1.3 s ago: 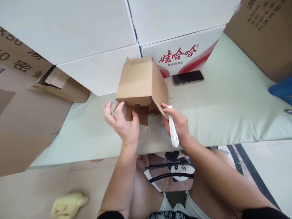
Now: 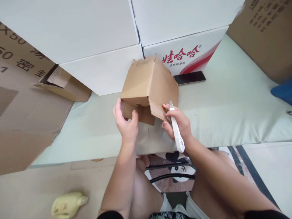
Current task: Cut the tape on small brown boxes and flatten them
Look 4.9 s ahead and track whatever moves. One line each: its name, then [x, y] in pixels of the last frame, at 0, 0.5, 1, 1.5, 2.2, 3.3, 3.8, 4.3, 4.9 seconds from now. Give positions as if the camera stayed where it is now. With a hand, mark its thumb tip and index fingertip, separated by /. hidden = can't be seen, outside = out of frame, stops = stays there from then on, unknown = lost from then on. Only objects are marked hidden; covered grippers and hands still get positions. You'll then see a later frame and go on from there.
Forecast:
small brown cardboard box: [149, 89] [149, 89] [149, 89] [149, 90] [149, 90] [143, 91] [139, 88] [148, 85] [157, 85]
white utility knife: [177, 128] [176, 128] [176, 128] [176, 128] [176, 128] [185, 122] [175, 121] [182, 116] [185, 116]
right hand: [162, 121]/[164, 117] [162, 122]/[163, 118] [161, 122]/[164, 118] [162, 122]/[164, 117] [161, 122]/[163, 117] [171, 119]/[179, 106] [158, 128]/[169, 103] [175, 108]/[180, 99] [167, 113]/[186, 100]

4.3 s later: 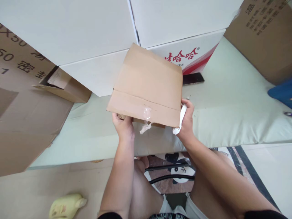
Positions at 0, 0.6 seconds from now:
small brown cardboard box: [147, 87] [157, 87]
left hand: [133, 109]/[125, 108] [144, 113]/[132, 109]
right hand: [174, 110]/[179, 100] [166, 114]/[184, 101]

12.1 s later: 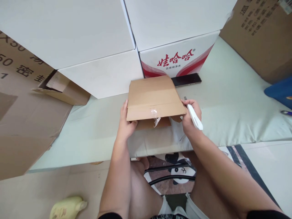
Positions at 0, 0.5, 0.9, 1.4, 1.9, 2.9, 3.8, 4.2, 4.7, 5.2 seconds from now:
small brown cardboard box: [154, 100] [160, 102] [160, 101] [161, 101] [160, 101] [160, 101] [160, 101] [160, 101] [162, 99] [163, 93]
white utility knife: [194, 116] [206, 112] [206, 113] [206, 112] [204, 112] [204, 112] [204, 113] [204, 113] [206, 114] [191, 118]
right hand: [180, 105]/[184, 105] [189, 104]/[193, 103] [189, 104]/[193, 104] [189, 103]/[193, 104] [187, 105]/[191, 104] [187, 104]/[191, 104] [186, 104]/[191, 104] [186, 103]/[191, 104] [188, 101]/[191, 102] [175, 108]/[175, 105]

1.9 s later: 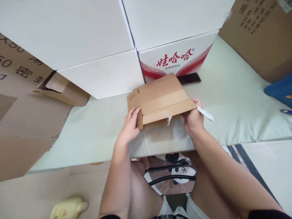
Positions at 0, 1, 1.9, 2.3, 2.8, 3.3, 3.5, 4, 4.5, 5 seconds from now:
small brown cardboard box: [160, 101] [160, 101] [160, 101] [159, 101] [161, 99] [162, 93] [163, 95] [165, 85] [170, 84] [173, 95]
white utility knife: [203, 112] [203, 112] [203, 112] [203, 113] [206, 114] [190, 118] [184, 118] [185, 121] stops
left hand: [136, 127]/[140, 109] [136, 127]/[139, 109] [136, 127]/[139, 108] [136, 127]/[139, 108] [136, 128]/[143, 111] [140, 128]/[143, 109] [141, 128]/[144, 109] [149, 124]/[145, 107] [146, 118]/[147, 109] [141, 119]/[146, 114]
right hand: [186, 105]/[190, 104] [186, 104]/[190, 104] [186, 104]/[190, 104] [186, 102]/[190, 104] [188, 101]/[191, 102] [175, 108]/[175, 105] [169, 109]/[172, 108] [170, 111]/[170, 110] [166, 115]/[168, 111] [168, 114]/[170, 110]

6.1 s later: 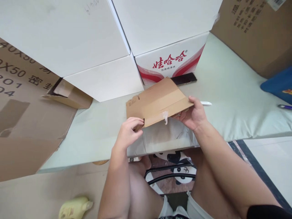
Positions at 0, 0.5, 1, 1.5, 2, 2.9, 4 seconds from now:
small brown cardboard box: [157, 103] [158, 105] [173, 63] outside [278, 15] [222, 38] [223, 38]
white utility knife: [203, 103] [191, 105] [217, 103] outside [243, 83] [212, 81] [216, 83]
left hand: [139, 129]/[144, 127] [133, 130]/[138, 126] [134, 115]/[124, 111] [151, 116]/[151, 111] [158, 118]/[159, 115] [158, 117]/[159, 115] [158, 115]/[160, 114]
right hand: [187, 96]/[179, 98] [173, 108]/[171, 104] [196, 93]/[189, 91] outside [255, 67]/[251, 61] [208, 81]/[212, 72] [208, 86]/[216, 81]

